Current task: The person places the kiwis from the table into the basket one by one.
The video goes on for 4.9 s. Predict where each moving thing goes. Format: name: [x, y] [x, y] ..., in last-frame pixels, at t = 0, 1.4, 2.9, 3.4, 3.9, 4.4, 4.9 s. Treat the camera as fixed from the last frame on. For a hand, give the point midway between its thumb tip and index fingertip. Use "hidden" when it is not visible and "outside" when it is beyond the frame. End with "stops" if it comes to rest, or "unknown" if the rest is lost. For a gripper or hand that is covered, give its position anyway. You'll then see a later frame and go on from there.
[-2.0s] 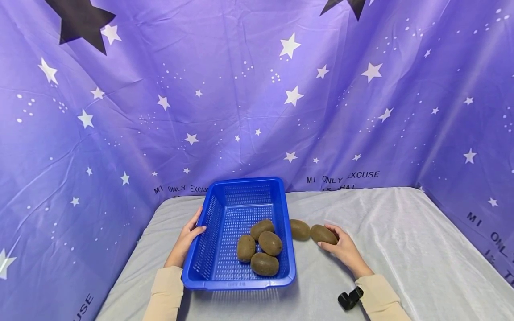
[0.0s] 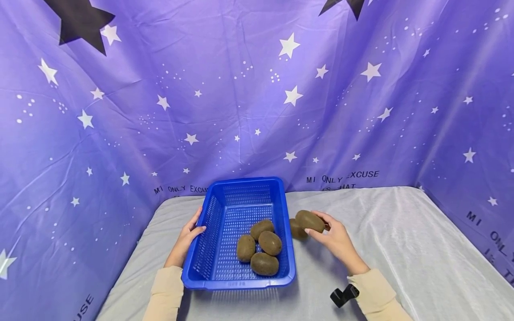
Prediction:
brown kiwi: [310, 221] [280, 230] [270, 267] stops
brown kiwi: [297, 230] [297, 230] [297, 230] [297, 230] [300, 228] [300, 227] [302, 219]
right hand: [313, 222] [282, 230] [278, 231] [303, 223] [302, 227] [303, 227] [307, 220]

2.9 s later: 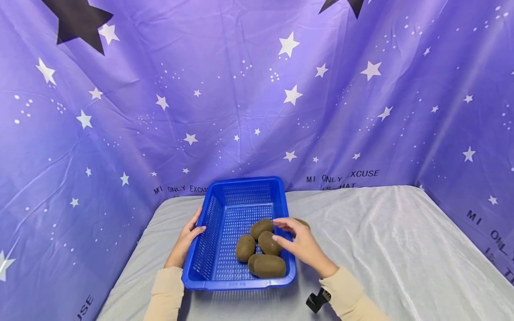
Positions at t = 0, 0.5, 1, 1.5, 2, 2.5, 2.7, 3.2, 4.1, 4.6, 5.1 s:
brown kiwi: [300, 226] [300, 226] [300, 228] [300, 227] [302, 219] [304, 216] [304, 213] [296, 212] [279, 222] [272, 227] [263, 233]
right hand: [278, 230] [303, 223] [302, 226] [303, 227] [307, 220] [308, 216] [308, 214] [301, 214] [284, 221] [274, 225] [265, 232]

